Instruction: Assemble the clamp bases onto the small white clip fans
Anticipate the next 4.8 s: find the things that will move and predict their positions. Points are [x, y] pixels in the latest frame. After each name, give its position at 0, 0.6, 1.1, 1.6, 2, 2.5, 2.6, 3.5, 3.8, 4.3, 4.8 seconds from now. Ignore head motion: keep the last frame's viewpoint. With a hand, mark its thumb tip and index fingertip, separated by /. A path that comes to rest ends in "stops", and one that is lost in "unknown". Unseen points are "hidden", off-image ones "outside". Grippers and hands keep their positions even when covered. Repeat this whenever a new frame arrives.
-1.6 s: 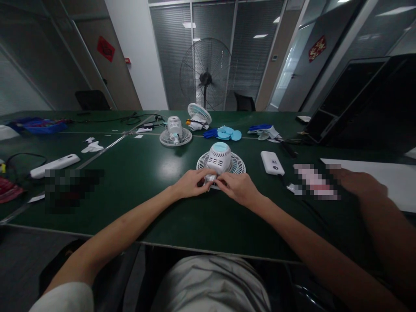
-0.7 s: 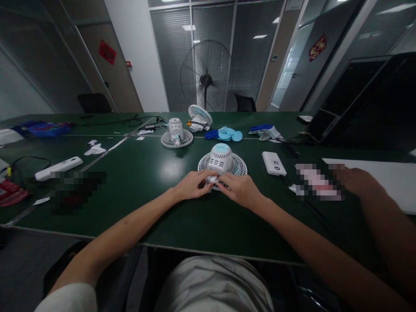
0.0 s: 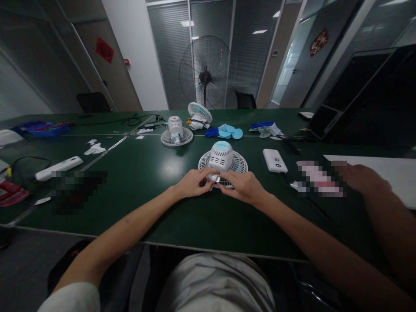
right hand: [221, 186]/[217, 177] [220, 185]/[218, 178] [218, 184]/[219, 181] [218, 179]/[220, 184] [218, 176]/[219, 185] [221, 185]/[219, 178] [220, 184]/[219, 178] [221, 184]/[218, 175] [220, 185]/[218, 178] [219, 183]/[219, 178] [217, 175]/[217, 184]

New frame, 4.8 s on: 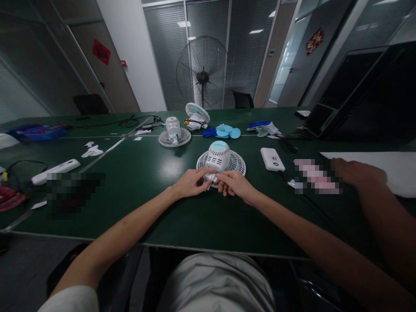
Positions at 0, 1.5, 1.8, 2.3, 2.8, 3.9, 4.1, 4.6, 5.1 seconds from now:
right hand: [215, 175]/[215, 184] [217, 184]/[217, 179] [217, 182]/[217, 180] [216, 177]/[217, 185] [218, 185]/[215, 178] stops

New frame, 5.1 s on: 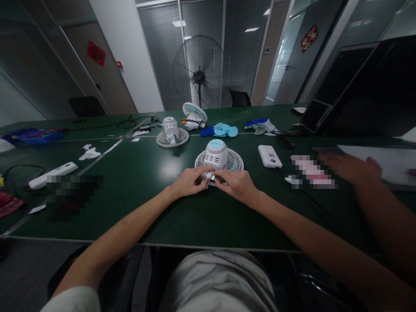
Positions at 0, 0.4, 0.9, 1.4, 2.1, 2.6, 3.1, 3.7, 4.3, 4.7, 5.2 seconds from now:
right hand: [217, 181]/[214, 175] [216, 181]/[214, 174] [214, 181]/[215, 177] [213, 176]/[215, 184] [213, 175]/[212, 183] [215, 180]/[214, 176] [214, 182]/[214, 179] [213, 174]/[212, 184] [215, 180]/[216, 181] [216, 182]/[215, 177] [215, 182]/[216, 178]

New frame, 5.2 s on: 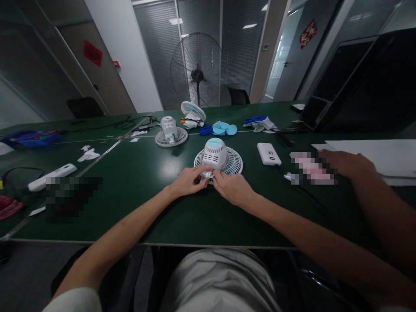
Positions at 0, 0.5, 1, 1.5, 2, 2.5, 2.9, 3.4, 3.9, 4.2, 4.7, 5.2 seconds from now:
right hand: [214, 181]/[215, 177] [213, 176]/[213, 186] [213, 177]/[214, 182] [212, 180]/[213, 178] [213, 181]/[214, 178] [213, 179]/[213, 184] [212, 174]/[213, 187] [212, 177]/[213, 180] [212, 176]/[214, 181] [212, 180]/[214, 175] [212, 171]/[212, 186] [210, 181]/[213, 178]

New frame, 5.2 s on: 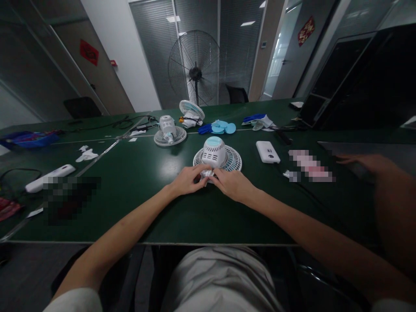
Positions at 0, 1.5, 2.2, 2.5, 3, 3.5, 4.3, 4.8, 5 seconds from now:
small white fan with light blue cap: [216, 155] [151, 159] [129, 143] stops
left hand: [207, 179]/[212, 169] [137, 173]/[136, 165] [141, 148]/[132, 141] [173, 140]/[168, 137] [165, 141]/[158, 133] [164, 138]/[162, 132] [168, 138]/[167, 133] [165, 138]/[163, 132] [165, 139]/[165, 135]
right hand: [210, 180]/[213, 177] [218, 165]/[216, 178] stops

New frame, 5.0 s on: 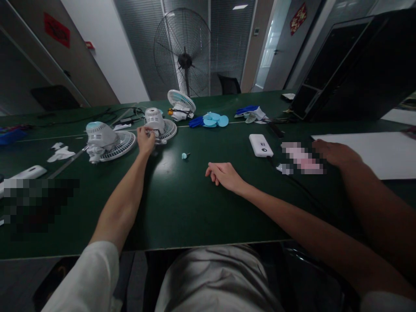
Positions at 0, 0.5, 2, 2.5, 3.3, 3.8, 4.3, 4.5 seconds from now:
small white fan without cap: [158, 126] [185, 134] [201, 148] stops
small teal screw knob: [185, 156] [185, 156] [206, 162] [202, 159] stops
small white plastic nut: [163, 141] [178, 157] [180, 166] [177, 169] [184, 168] stops
left hand: [152, 133]/[152, 130] [175, 146]/[177, 143] [186, 171]/[182, 160] [185, 171]/[182, 165] [189, 174]/[191, 166] [190, 173]/[194, 165] [189, 170]/[193, 165] [189, 170]/[193, 166]
right hand: [209, 164]/[207, 177] [206, 172]/[203, 155] [204, 167]/[202, 161] [201, 162]/[198, 157] stops

